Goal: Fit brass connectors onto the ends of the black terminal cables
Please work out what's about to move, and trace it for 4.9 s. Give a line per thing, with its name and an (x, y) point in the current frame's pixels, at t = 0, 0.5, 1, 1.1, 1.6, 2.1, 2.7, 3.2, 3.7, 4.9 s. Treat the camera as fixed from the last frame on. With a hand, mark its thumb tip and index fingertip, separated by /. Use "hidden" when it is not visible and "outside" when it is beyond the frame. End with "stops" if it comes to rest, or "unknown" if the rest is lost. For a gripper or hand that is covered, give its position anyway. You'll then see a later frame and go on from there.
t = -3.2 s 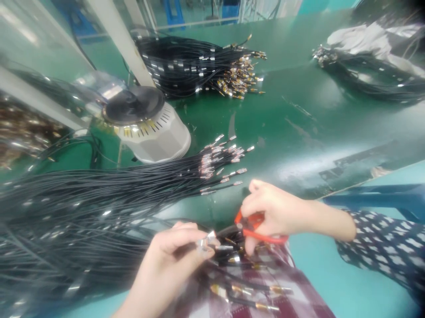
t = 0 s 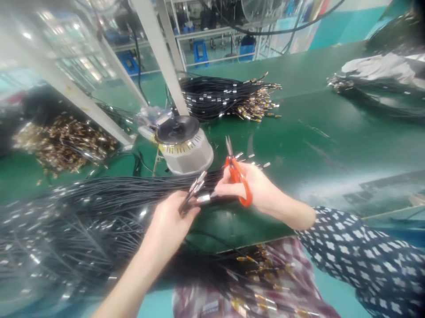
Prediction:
red-handled scissors: (237, 175) (239, 183) (252, 206) (250, 211) (248, 219) (246, 221) (244, 221) (279, 186) (269, 195) (282, 235)
bunch of black cables with silver plugs: (188, 201) (193, 197) (199, 210) (200, 211) (200, 216) (199, 220) (200, 222) (186, 215) hidden (225, 221)
left hand: (199, 207)/(198, 201) (211, 205)/(209, 207) (212, 217)/(211, 216) (212, 220)/(210, 218) (208, 226)/(206, 222) (208, 229)/(204, 227) (207, 228)/(202, 228) (195, 217)/(195, 236) unknown
right hand: (212, 194)/(228, 183) (214, 199)/(227, 189) (234, 216)/(249, 211) (238, 227)/(252, 215) (238, 240)/(258, 220) (239, 243)/(260, 222) (236, 244)/(257, 223) (265, 175)/(264, 194) (253, 206)/(257, 201) (272, 247)/(296, 236)

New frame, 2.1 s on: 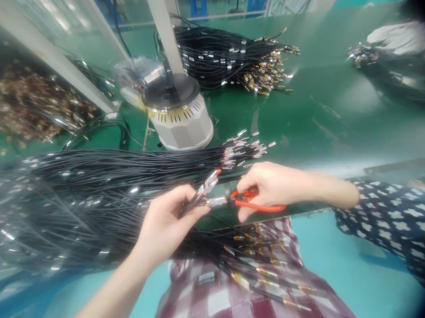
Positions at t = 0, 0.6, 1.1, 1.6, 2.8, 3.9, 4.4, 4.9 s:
red-handled scissors: (248, 201) (245, 201) (286, 166) (273, 175) (284, 216) (280, 218) (298, 174) (298, 179)
bunch of black cables with silver plugs: (196, 199) (196, 200) (181, 193) hidden (224, 200) (220, 203) (214, 205) (207, 207)
left hand: (205, 208)/(201, 206) (205, 207)/(199, 207) (191, 196)/(191, 215) unknown
right hand: (239, 223)/(262, 202) (236, 223)/(259, 203) (274, 153)/(268, 174) (255, 186)/(258, 181) (273, 227)/(298, 217) (266, 229)/(292, 227) (278, 175)/(286, 172) (275, 188)/(287, 183)

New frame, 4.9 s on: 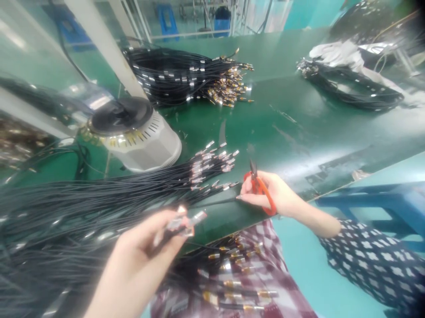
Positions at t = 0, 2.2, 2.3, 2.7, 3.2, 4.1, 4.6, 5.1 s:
red-handled scissors: (260, 188) (237, 179) (235, 177) (227, 170) (205, 185) (238, 169) (218, 182) (217, 186)
bunch of black cables with silver plugs: (166, 237) (141, 211) (151, 211) (139, 209) (123, 212) (147, 210) (154, 215) (157, 213)
left hand: (184, 230)/(183, 231) (172, 204)/(177, 206) (176, 205)/(182, 203) (170, 204)/(165, 219) (157, 202)/(158, 212) (172, 209)/(176, 219) (174, 213)/(176, 221) unknown
right hand: (240, 200)/(251, 193) (214, 193)/(229, 183) (209, 199)/(226, 188) (198, 186)/(215, 180) (183, 200)/(199, 189) (202, 187)/(221, 179) (189, 196)/(207, 191) (206, 191)/(210, 188)

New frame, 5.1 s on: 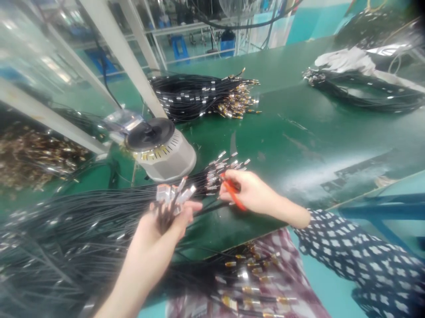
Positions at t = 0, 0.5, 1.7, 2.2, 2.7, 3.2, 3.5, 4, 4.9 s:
red-handled scissors: (232, 192) (258, 183) (246, 196) (252, 191) (240, 206) (216, 191) (213, 187) (225, 183) (237, 184)
bunch of black cables with silver plugs: (181, 215) (183, 214) (168, 233) (180, 232) (191, 230) (83, 230) (137, 227) (186, 224) (169, 217)
right hand: (221, 197)/(225, 194) (245, 189)/(249, 184) (228, 210)/(235, 202) (241, 196)/(243, 188) (223, 225)/(234, 213) (212, 197)/(214, 187) (199, 195)/(210, 189) (210, 203)/(227, 190) (215, 211)/(229, 194)

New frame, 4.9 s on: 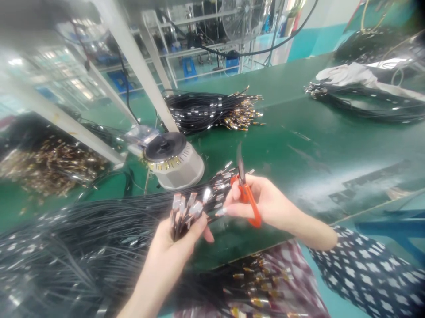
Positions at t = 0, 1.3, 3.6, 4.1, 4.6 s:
red-handled scissors: (246, 192) (250, 202) (292, 176) stops
bunch of black cables with silver plugs: (182, 223) (191, 228) (183, 241) (143, 233) (112, 227)
left hand: (209, 216)/(207, 233) (214, 221)/(201, 245) (203, 236)/(203, 226) unknown
right hand: (225, 218)/(237, 202) (228, 219)/(242, 213) (211, 209)/(218, 219) (199, 210)/(197, 209) (202, 206)/(201, 208)

